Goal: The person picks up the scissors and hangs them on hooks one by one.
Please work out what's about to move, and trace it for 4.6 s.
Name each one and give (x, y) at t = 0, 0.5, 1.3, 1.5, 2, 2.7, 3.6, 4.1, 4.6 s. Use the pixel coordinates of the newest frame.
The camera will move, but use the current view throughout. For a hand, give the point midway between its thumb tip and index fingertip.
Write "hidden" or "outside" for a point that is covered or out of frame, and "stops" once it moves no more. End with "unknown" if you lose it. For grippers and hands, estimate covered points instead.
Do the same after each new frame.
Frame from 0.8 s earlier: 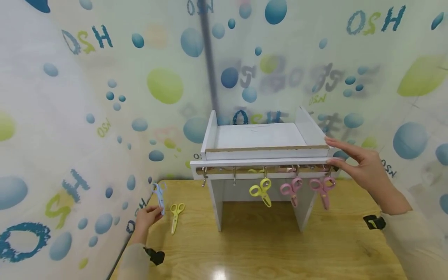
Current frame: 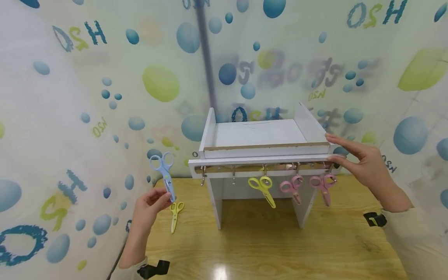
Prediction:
blue scissors: (166, 173) (185, 178) (222, 196) (226, 197) (229, 198) (232, 190) stops
left hand: (167, 194) (186, 202) (219, 218) (221, 219) (224, 218) (221, 216) (167, 212) (172, 227) (173, 225)

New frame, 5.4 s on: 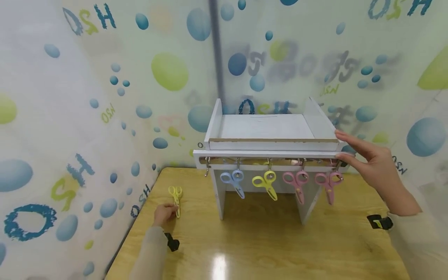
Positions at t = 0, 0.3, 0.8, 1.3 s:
pale yellow scissors: (176, 199) (176, 191) (175, 169) hidden
left hand: (173, 208) (173, 199) (175, 182) unknown

